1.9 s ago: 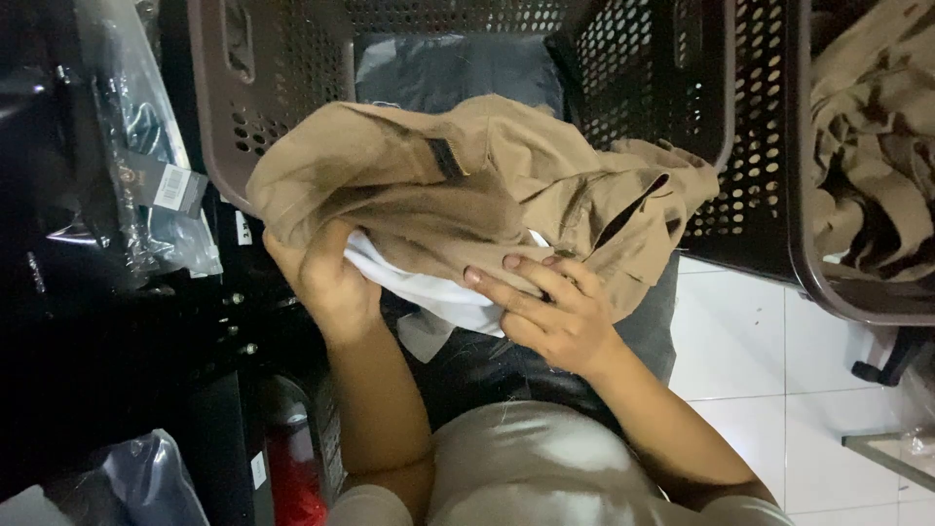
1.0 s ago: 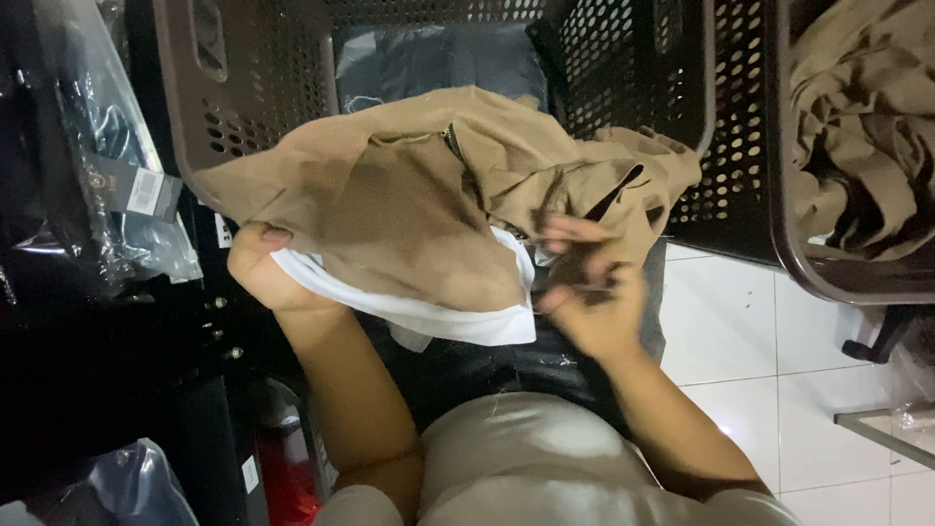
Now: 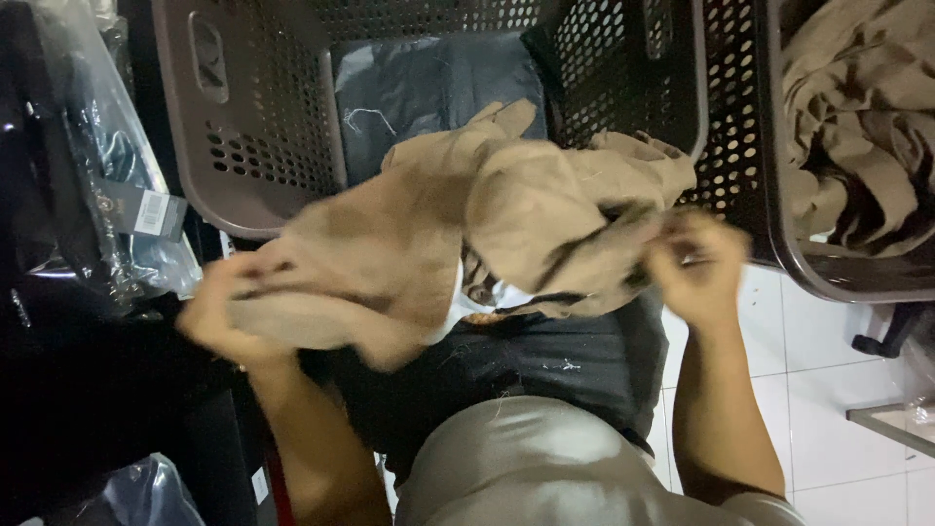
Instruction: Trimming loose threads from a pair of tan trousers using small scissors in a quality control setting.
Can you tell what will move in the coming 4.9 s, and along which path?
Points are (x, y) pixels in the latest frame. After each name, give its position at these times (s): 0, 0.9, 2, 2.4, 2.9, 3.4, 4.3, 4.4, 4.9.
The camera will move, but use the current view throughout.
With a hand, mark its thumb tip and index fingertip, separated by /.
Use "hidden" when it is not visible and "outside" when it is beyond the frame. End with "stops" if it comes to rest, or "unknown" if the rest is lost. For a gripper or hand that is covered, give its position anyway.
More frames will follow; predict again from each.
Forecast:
tan trousers with white pocket lining: (475, 234) (477, 246) (523, 203) (527, 195) (552, 210) (562, 209) (544, 184) (546, 181) (534, 221)
small black thread scissors: hidden hidden (783, 165) (741, 197) (816, 222) (879, 200) (761, 290) (750, 298) (698, 337)
left hand: (287, 276)/(262, 258) (298, 310)/(271, 296) (384, 329)/(354, 362) (584, 295)/(591, 265) (585, 247)/(571, 249) (533, 276)/(509, 211) (555, 270)/(530, 216) (571, 284)/(584, 264) (652, 261)/(603, 175)
right hand: (650, 247)/(663, 250) (631, 313)/(670, 277) (720, 135)/(747, 141) (620, 263)/(704, 216) (732, 278)/(798, 236) (801, 203)/(850, 202) (642, 230)/(670, 262) (623, 238)/(662, 260) (640, 309)/(675, 346)

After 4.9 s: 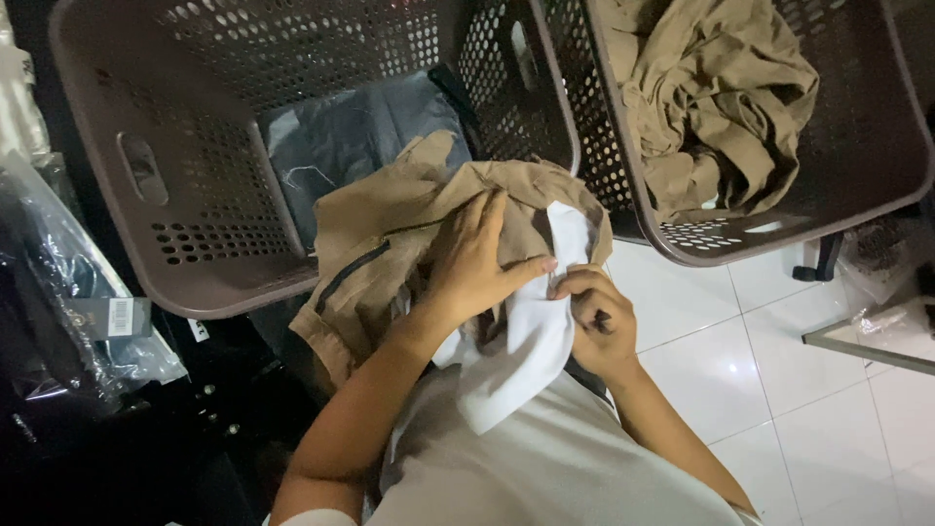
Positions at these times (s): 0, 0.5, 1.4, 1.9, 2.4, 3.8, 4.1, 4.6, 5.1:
tan trousers with white pocket lining: (446, 248) (452, 248) (470, 243) (426, 233) (444, 259) (448, 259) (457, 233) (444, 259) (469, 249)
small black thread scissors: (600, 320) hidden hidden hidden (588, 314) (529, 278) (509, 298) (478, 331) (486, 307)
left hand: (551, 262)/(502, 193) (491, 220)/(492, 246) (407, 309)/(399, 324) (344, 363)/(351, 388) (392, 378)/(395, 378) (431, 394)/(417, 400) (436, 370)/(409, 325) (421, 322)/(383, 289) (395, 275)/(375, 253)
right hand: (547, 306)/(586, 331) (584, 280)/(599, 320) (605, 275)/(628, 263) (433, 303)/(464, 301) (540, 285)/(587, 315) (488, 280)/(526, 270) (457, 296)/(528, 259) (439, 331)/(460, 333) (453, 303)/(455, 300)

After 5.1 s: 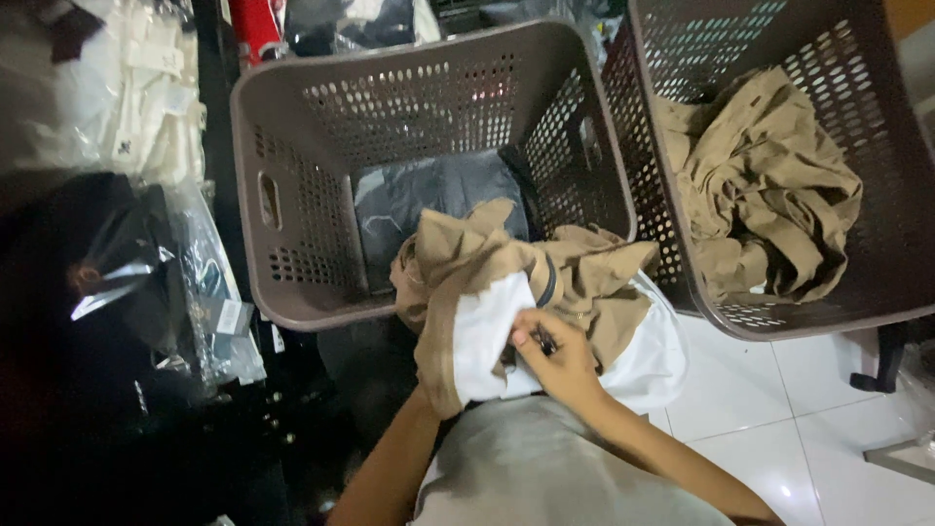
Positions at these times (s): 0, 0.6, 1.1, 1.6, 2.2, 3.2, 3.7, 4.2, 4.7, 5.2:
tan trousers with white pocket lining: (526, 292) (515, 293) (499, 207) (507, 261) (496, 243) (501, 270) (500, 266) (505, 270) (516, 250) (516, 243)
small black thread scissors: (542, 340) (531, 364) (522, 224) (547, 293) (545, 310) (524, 361) (545, 347) (589, 269) (629, 215) hidden
left hand: (450, 310)/(438, 287) (449, 327)/(438, 308) (451, 346)/(443, 330) (445, 352)/(438, 336) (471, 328)/(461, 303) (466, 271)/(461, 217) (505, 336)/(503, 299) (494, 372)/(494, 374) (483, 314)/(459, 268) (506, 268)/(484, 241)
right hand: (513, 332)/(514, 331) (491, 359)/(491, 358) (478, 209)/(500, 183) (519, 277)/(528, 283) (499, 290)/(515, 299) (476, 355)/(479, 344) (481, 340)/(531, 332) (580, 265)/(578, 247) (597, 198)/(628, 172) (526, 336)/(514, 310)

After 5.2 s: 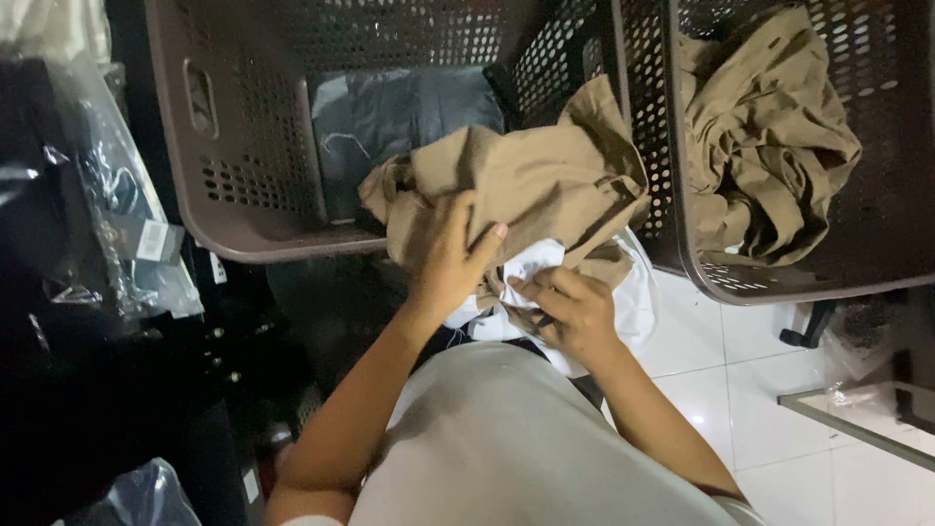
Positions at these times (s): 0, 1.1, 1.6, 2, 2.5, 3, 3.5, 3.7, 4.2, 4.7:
tan trousers with white pocket lining: (519, 205) (526, 223) (526, 210) (516, 204) (508, 217) (509, 223) (514, 226) (520, 236) (527, 229) (528, 211)
small black thread scissors: hidden hidden hidden (589, 304) (616, 260) (522, 385) (545, 293) (550, 292) (562, 291) hidden
left hand: (504, 232)/(481, 198) (498, 177)/(501, 216) (492, 231)/(494, 189) (510, 248)/(492, 212) (533, 330)/(515, 332) (510, 310)/(472, 272) (470, 308)/(472, 305) (447, 291)/(465, 297) (407, 254)/(437, 253) (456, 232)/(455, 210)
right hand: (526, 313)/(511, 280) (557, 322)/(573, 333) (543, 295)/(534, 289) (565, 278)/(558, 305) (601, 240)/(594, 250) (483, 373)/(483, 368) (521, 281)/(530, 271) (534, 275)/(541, 304) (506, 290)/(553, 266) (566, 254)/(558, 267)

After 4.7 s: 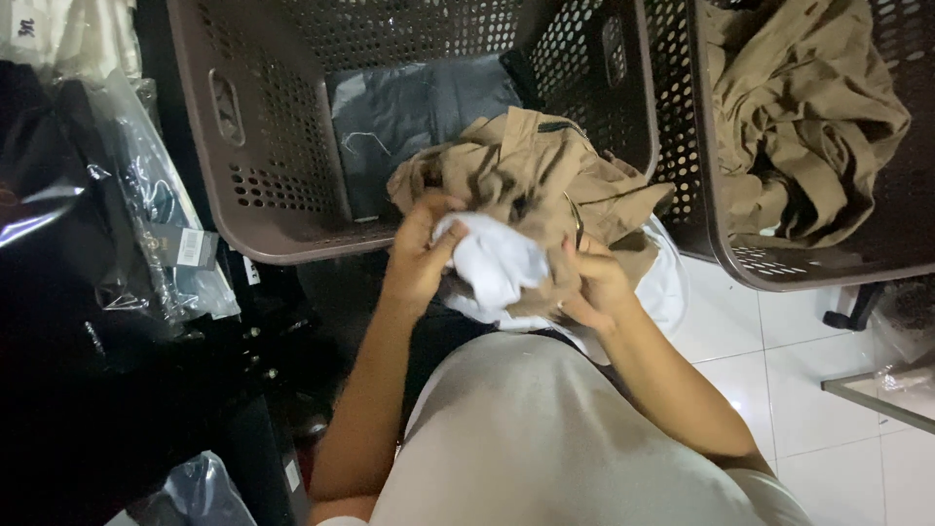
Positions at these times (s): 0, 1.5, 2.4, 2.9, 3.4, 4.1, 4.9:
small black thread scissors: hidden (610, 260) (555, 309) (562, 287) (578, 269) (560, 329) hidden
left hand: (463, 228)/(460, 206) (484, 220)/(496, 238) (475, 211)/(478, 215) (530, 251)/(487, 215) (500, 250)/(504, 241) (483, 248)/(460, 231) (477, 252)/(462, 218)
right hand: (573, 246)/(564, 259) (577, 247)/(577, 264) (539, 299)/(541, 300) (557, 259)/(547, 246) (552, 258)/(547, 256) (541, 297)/(535, 281) (539, 296)/(538, 276)

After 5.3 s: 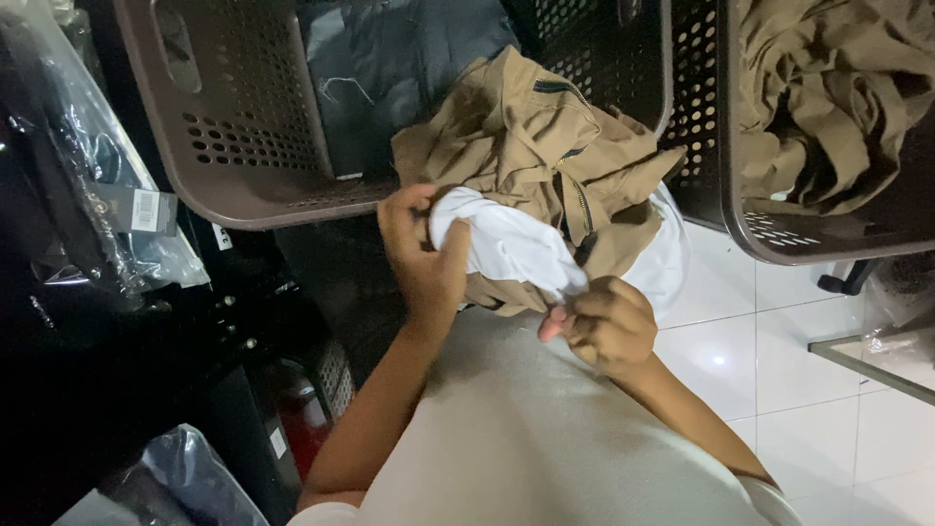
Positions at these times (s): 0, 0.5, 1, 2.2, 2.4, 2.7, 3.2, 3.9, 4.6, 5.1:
tan trousers with white pocket lining: (533, 175) (529, 177) (521, 177) (508, 199) (501, 201) (497, 193) (504, 186) (496, 189) (506, 194) (508, 187)
small black thread scissors: hidden (584, 321) (578, 293) (539, 303) (525, 291) (510, 234) (521, 247) (567, 255) (556, 282) (568, 270)
left hand: (465, 220)/(432, 189) (519, 234)/(507, 243) (501, 220)/(498, 249) (445, 339)/(444, 339) (397, 302)/(412, 295) (379, 286)/(401, 282) (439, 303)/(440, 290) (442, 260)/(457, 278) (458, 276)/(440, 284) (507, 313)/(482, 308)
right hand: (567, 332)/(572, 326) (546, 295)/(560, 301) (522, 274)/(528, 252) (502, 301)/(517, 296) (487, 288)/(497, 303) (470, 237)/(437, 216) (483, 245)/(482, 242) (522, 238)/(536, 226) (539, 257)/(530, 270) (526, 292)/(541, 274)

